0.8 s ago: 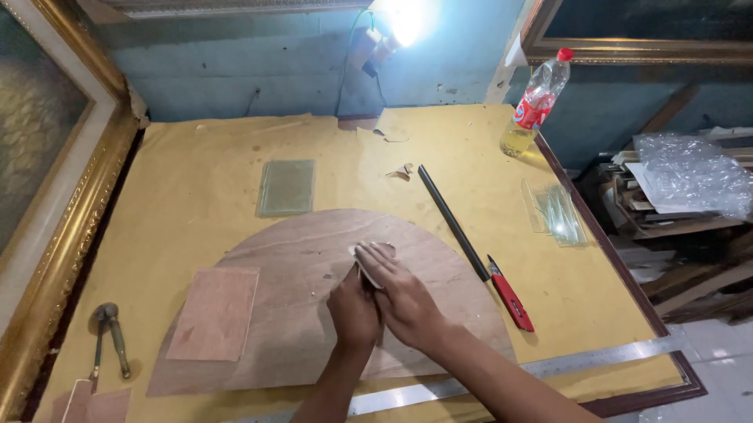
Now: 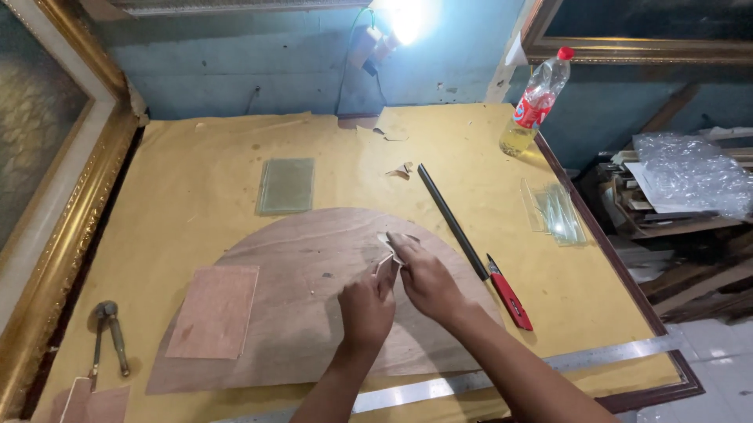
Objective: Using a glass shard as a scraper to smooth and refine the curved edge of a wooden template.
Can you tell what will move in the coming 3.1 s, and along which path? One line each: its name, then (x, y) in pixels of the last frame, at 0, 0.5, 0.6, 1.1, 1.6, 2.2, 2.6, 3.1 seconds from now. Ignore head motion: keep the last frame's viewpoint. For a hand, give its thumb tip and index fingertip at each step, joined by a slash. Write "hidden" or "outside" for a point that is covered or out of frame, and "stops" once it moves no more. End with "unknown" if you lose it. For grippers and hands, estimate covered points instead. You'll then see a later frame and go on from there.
small whitish scraper piece: (389, 247) (383, 253) (367, 261) (393, 252) (387, 257) (376, 259) (372, 260) (391, 250)
right hand: (406, 269)/(387, 233) (397, 274)/(372, 238) (389, 289)/(355, 248) (411, 269)/(384, 238) (400, 276)/(375, 236) (390, 283)/(373, 243) (387, 285)/(368, 244) (414, 282)/(386, 239)

